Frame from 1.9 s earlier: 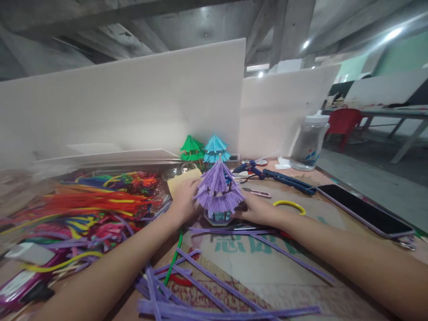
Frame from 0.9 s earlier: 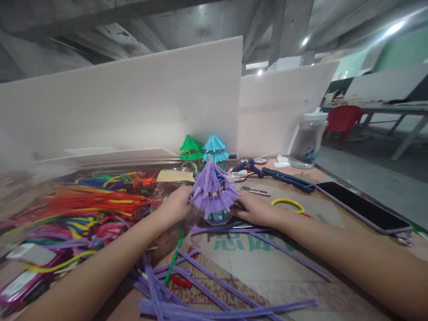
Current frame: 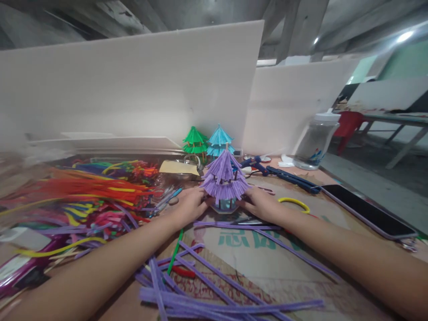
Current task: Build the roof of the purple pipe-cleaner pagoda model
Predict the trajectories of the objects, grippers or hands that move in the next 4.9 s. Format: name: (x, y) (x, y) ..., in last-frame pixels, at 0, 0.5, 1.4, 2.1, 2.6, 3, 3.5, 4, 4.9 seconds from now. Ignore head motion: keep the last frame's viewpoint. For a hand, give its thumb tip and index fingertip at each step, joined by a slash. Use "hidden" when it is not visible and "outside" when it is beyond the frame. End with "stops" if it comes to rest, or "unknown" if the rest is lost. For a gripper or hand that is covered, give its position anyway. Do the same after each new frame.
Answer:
left hand: (213, 199)/(213, 201) (207, 194)/(213, 195) (201, 199)/(212, 192) (211, 202)/(215, 202) stops
right hand: (236, 202)/(239, 202) (255, 164)/(250, 166) (227, 164)/(221, 152) (229, 168)/(218, 161) (227, 168)/(217, 159) (228, 162)/(218, 155) (225, 169)/(220, 162) (227, 169)/(218, 157) (224, 168)/(221, 161)

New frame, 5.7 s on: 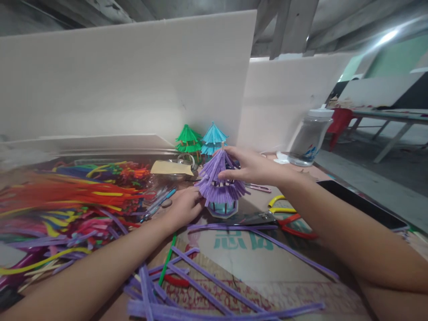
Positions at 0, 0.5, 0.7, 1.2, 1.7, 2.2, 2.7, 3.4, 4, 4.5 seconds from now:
right hand: (217, 176)/(213, 156) (218, 175)/(214, 154) (217, 175)/(213, 153) (227, 153)/(223, 146) (235, 176)/(231, 172) (232, 191)/(228, 187) (237, 190)/(242, 191) (233, 197)/(229, 192) (235, 187)/(236, 192) (245, 170)/(246, 185)

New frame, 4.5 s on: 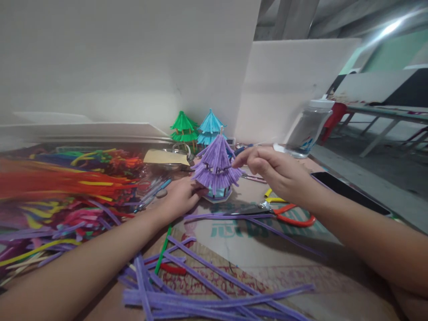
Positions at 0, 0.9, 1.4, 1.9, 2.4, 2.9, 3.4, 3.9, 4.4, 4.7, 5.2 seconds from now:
right hand: (247, 159)/(247, 174) (246, 175)/(253, 177) (242, 179)/(238, 181) (240, 185)/(245, 186) (234, 198)/(225, 198) (230, 203)/(220, 202) (229, 202)/(221, 201) (228, 198)/(225, 203) (231, 205)/(221, 202) (228, 203)/(225, 206) (230, 200)/(223, 203)

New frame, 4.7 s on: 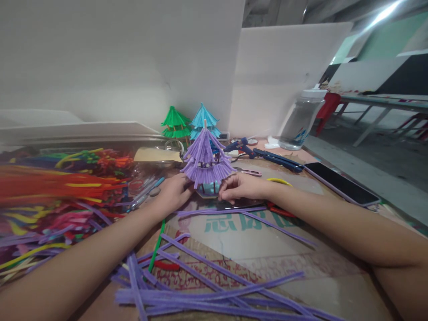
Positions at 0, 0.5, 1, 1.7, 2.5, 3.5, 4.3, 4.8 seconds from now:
right hand: (221, 198)/(218, 201) (222, 195)/(216, 198) (224, 180)/(221, 192) (211, 192)/(208, 193) (218, 201)/(215, 206) (229, 169)/(219, 164) (230, 160)/(237, 174) (225, 188)/(221, 188)

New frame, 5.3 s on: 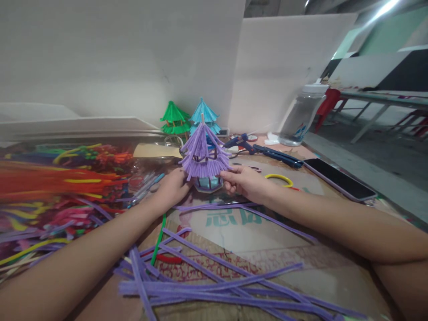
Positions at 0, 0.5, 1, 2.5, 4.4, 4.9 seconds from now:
purple pipe-cleaner pagoda: (205, 158) (205, 158) (205, 158) (207, 158) (198, 161) (196, 162)
right hand: (218, 174)/(222, 179) (212, 185)/(216, 191) (235, 155)/(236, 163) (225, 165)/(228, 176) (224, 169)/(219, 169) (222, 177)/(223, 180)

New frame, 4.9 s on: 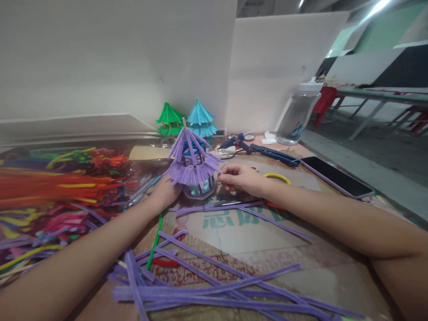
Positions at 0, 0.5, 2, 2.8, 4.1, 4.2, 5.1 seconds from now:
right hand: (218, 178)/(219, 181) (216, 177)/(218, 180) (222, 183)/(211, 180) (224, 176)/(222, 178) (226, 166)/(230, 171) (227, 164)/(229, 169) (235, 183)/(230, 190)

